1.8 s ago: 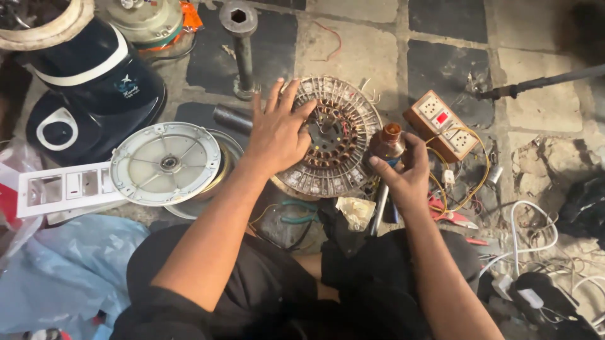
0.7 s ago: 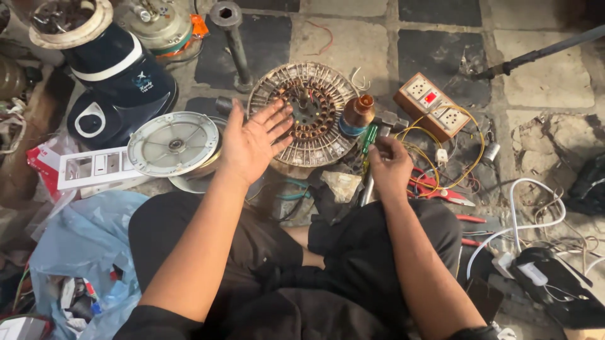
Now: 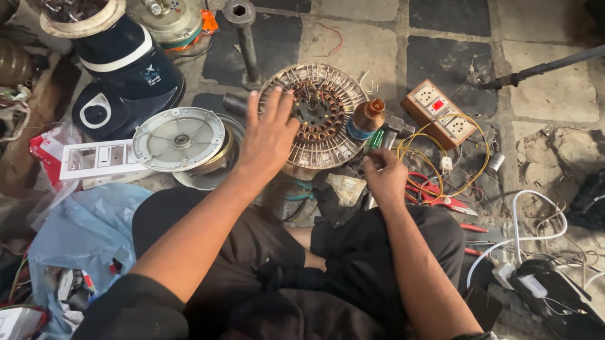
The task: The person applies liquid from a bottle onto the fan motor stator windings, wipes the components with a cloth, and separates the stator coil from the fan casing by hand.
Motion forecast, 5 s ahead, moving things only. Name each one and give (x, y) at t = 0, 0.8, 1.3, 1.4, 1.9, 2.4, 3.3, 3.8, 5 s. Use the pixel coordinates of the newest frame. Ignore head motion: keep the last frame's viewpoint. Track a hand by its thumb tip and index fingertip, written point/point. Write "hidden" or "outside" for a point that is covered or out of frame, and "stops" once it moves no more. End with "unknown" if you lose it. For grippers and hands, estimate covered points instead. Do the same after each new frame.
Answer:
crumpled cream scrap: (347, 189) (340, 187) (330, 191) (349, 187) (379, 176) (334, 161) (347, 165) (349, 160) (368, 115)
white bottle cap: hidden (343, 206) (344, 207) (366, 199) (386, 198) hidden hidden hidden (397, 93)
dark rag: (332, 205) (332, 205) (321, 218) (322, 206) (324, 201) stops
left hand: (286, 133)/(290, 123) (321, 181)/(327, 176) (323, 174)/(318, 176) (312, 160)/(310, 171) (324, 200)/(320, 183) (331, 182)/(323, 158) (331, 166)/(310, 134) (349, 157)/(343, 148) (369, 128)/(363, 106)
right hand: (364, 159)/(370, 153) (341, 188)/(339, 178) (351, 181)/(342, 182) (372, 176)/(364, 176) (402, 173)/(392, 170) (352, 179)/(354, 167) (355, 175)/(359, 165) (367, 159)/(364, 156) (397, 92)/(404, 82)

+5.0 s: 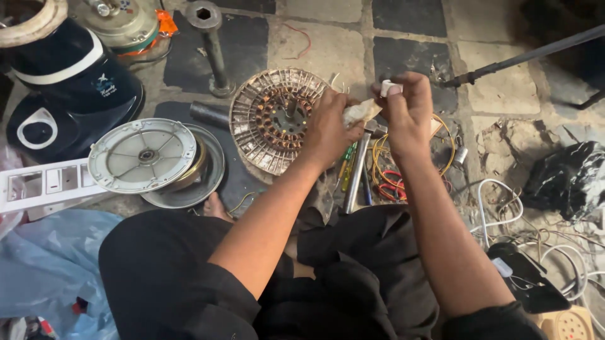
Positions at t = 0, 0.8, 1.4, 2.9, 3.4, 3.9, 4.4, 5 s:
brown bottle with blue label: hidden hidden hidden (318, 166) (317, 169) (300, 174) (303, 157) (310, 168)
crumpled cream scrap: (360, 112) (348, 116) (352, 122) (337, 153) (330, 152) (324, 151) (318, 150) (330, 165)
white bottle cap: (389, 89) (362, 109) (364, 117) hidden hidden hidden (331, 146) hidden
left hand: (361, 125)/(354, 103) (355, 130)/(348, 104) (360, 131)/(355, 108) (322, 184)/(310, 138) (316, 191)/(314, 146) (312, 200)/(318, 163) (306, 176)/(299, 145) (304, 190)/(304, 155)
right hand: (390, 87)/(395, 77) (355, 123)/(366, 104) (361, 121)/(366, 101) (350, 122)/(338, 123) (350, 133)/(343, 143) (322, 140)/(312, 126) (341, 150)/(334, 118) (351, 166)/(358, 161)

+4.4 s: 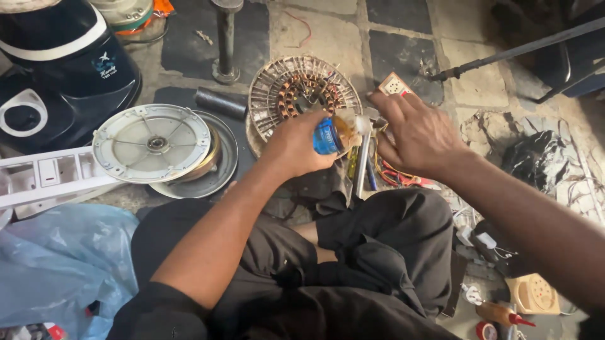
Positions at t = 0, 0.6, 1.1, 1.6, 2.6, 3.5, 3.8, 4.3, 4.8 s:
brown bottle with blue label: (335, 135) (340, 147) (190, 76) outside hidden hidden hidden hidden hidden
crumpled cream scrap: (349, 128) (359, 144) (230, 251) outside hidden hidden hidden hidden hidden
white bottle cap: (363, 125) hidden hidden outside hidden hidden hidden hidden hidden
dark rag: (321, 174) (321, 174) (321, 174) (321, 174) (327, 191) (362, 163) (384, 160) (353, 147) (352, 149)
copper-wound fan stator: (310, 98) (310, 98) (310, 98) (310, 98) (310, 98) (310, 98) (310, 98) (305, 84) (307, 89)
round ribbed beige spool: (305, 106) (305, 106) (305, 106) (305, 106) (305, 106) (305, 106) (305, 106) (308, 88) (314, 89)
left hand: (337, 154)/(329, 123) (335, 168)/(336, 133) (233, 87)/(162, 38) outside (311, 163)/(319, 162) (376, 167)/(374, 150) (351, 171)/(353, 164) (277, 88)/(287, 86) (270, 87)/(292, 78)
right hand: (382, 126)/(375, 95) (378, 145)/(383, 140) (329, 145)/(341, 132) (305, 158)/(322, 121) (343, 174)/(334, 171) (372, 146)/(368, 150) (390, 136)/(396, 127) (356, 133)/(361, 122) (353, 133)/(360, 122)

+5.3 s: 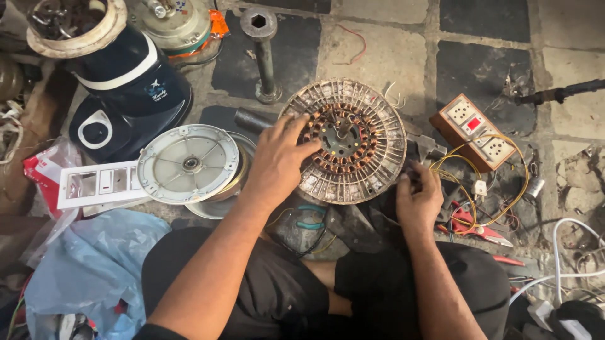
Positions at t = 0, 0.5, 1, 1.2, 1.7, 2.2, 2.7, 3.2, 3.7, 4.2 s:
copper-wound fan stator: (341, 138) (335, 140) (365, 125) (360, 133) (339, 128) (326, 138) (307, 76) (266, 5) (266, 9) (268, 13)
round ribbed beige spool: (343, 143) (318, 143) stops
left hand: (291, 152)/(315, 143) (331, 187)/(298, 106) (344, 182)/(300, 92) (345, 191)/(306, 95) (331, 165)/(316, 103) (307, 134)/(314, 130) (251, 76)/(284, 67) (258, 63)/(247, 38) (267, 77)/(250, 42) (269, 78)/(251, 47)
right hand: (405, 176)/(411, 164) (330, 135)/(343, 120) (398, 123)/(387, 117) (382, 142)/(367, 124) (390, 123)/(385, 121) (329, 133)/(341, 121) (309, 43)/(319, 32) outside outside outside

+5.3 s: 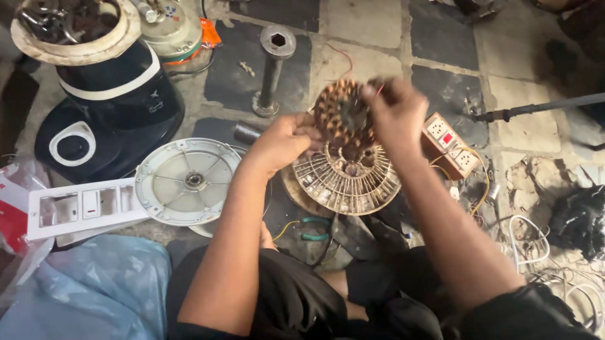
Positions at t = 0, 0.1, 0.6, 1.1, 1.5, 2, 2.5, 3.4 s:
copper-wound fan stator: (347, 113) (345, 132) (341, 140) stops
thin black and yellow wire: (285, 228) (285, 228) (285, 228) (285, 228) (285, 228) (285, 228) (285, 228) (313, 240)
left hand: (310, 140)/(323, 123) (311, 146)/(321, 137) (307, 155)/(309, 151) (345, 129)/(356, 116) (348, 120)/(346, 110) (317, 133)/(314, 125) (311, 119)/(306, 108) (365, 284)/(371, 268)
right hand: (365, 89)/(372, 83) (362, 110)/(369, 106) (352, 130)/(360, 120) (369, 133)/(375, 114) (364, 125)/(369, 113) (370, 131)/(374, 131) (370, 216)/(370, 210) (379, 288)/(377, 273)

